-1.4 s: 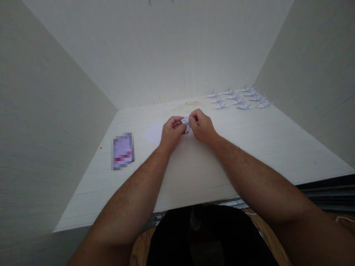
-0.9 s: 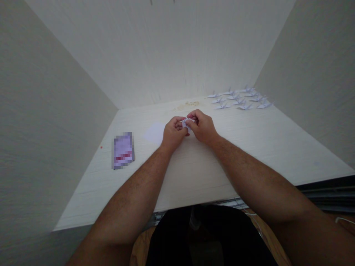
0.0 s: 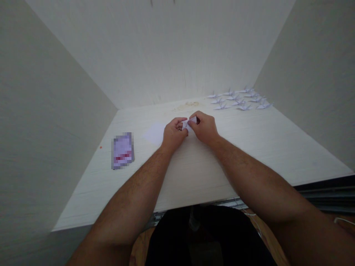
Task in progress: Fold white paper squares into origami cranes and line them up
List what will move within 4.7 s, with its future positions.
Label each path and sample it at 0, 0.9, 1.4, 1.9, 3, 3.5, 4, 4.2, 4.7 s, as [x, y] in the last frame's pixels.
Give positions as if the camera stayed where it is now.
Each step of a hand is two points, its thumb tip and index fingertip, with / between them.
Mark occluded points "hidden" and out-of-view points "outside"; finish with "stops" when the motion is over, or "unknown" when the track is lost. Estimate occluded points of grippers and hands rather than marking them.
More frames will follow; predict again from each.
right hand: [190, 122]/[190, 121] [192, 126]/[189, 119] [187, 128]/[185, 121] [185, 127]/[186, 122] [186, 124]/[191, 124] [189, 119]/[193, 119] [188, 122]/[191, 121] [189, 123]/[190, 122] [191, 122]/[186, 120]

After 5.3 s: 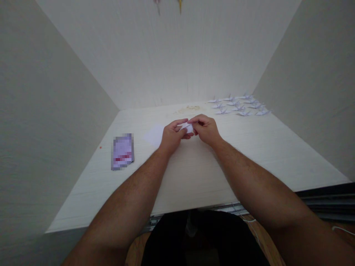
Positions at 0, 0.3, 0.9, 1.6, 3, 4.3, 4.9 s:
left hand: [190, 129]/[188, 120] [189, 129]/[188, 121] [191, 124]/[190, 124] [190, 124]/[190, 122] [188, 125]/[186, 121] [188, 124]/[185, 127] [188, 124]/[186, 129]

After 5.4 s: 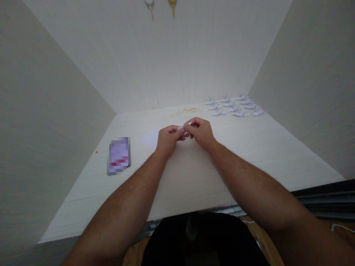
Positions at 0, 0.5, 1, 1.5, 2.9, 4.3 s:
left hand: [187, 128]/[184, 131] [187, 128]/[184, 132] [187, 129]/[184, 131] [188, 129]/[184, 134] [181, 125]/[178, 129] [173, 122]/[172, 123]

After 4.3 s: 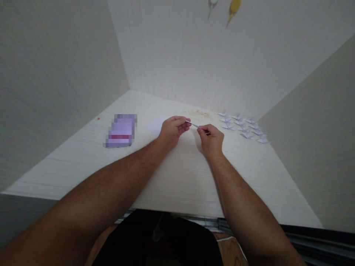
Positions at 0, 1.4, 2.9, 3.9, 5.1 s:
left hand: [186, 119]/[185, 120] [188, 120]/[184, 119] [196, 129]/[192, 134] [193, 130]/[191, 133] [193, 130]/[191, 134]

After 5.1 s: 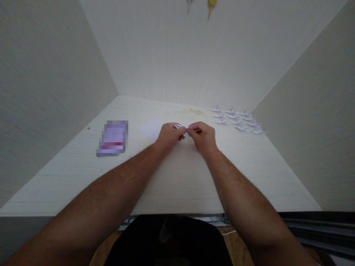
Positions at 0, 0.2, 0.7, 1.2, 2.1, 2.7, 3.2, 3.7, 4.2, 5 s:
right hand: [190, 130]/[188, 131] [190, 129]/[189, 130] [190, 128]/[190, 128] [189, 128]/[188, 129] [189, 128]/[189, 128] [190, 129]/[191, 128] [189, 130]/[191, 128] [188, 129]/[192, 126] stops

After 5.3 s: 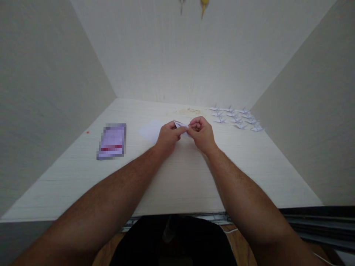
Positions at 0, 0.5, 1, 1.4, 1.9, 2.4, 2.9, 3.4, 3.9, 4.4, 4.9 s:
left hand: [188, 128]/[184, 129] [181, 118]/[178, 126] [187, 130]/[182, 131] [185, 127]/[180, 130] [185, 128]/[181, 130] [184, 126]/[178, 129] [175, 112]/[182, 125] [187, 128]/[183, 124] [187, 130]/[185, 132] stops
right hand: [186, 128]/[192, 125] [186, 129]/[191, 125] [186, 129]/[191, 126] [186, 130]/[189, 124] [184, 129]/[188, 130] [185, 130]/[187, 131] [188, 126]/[189, 127] [187, 127]/[188, 121] [187, 129]/[188, 130] [187, 129]/[186, 131] [188, 131]/[186, 133]

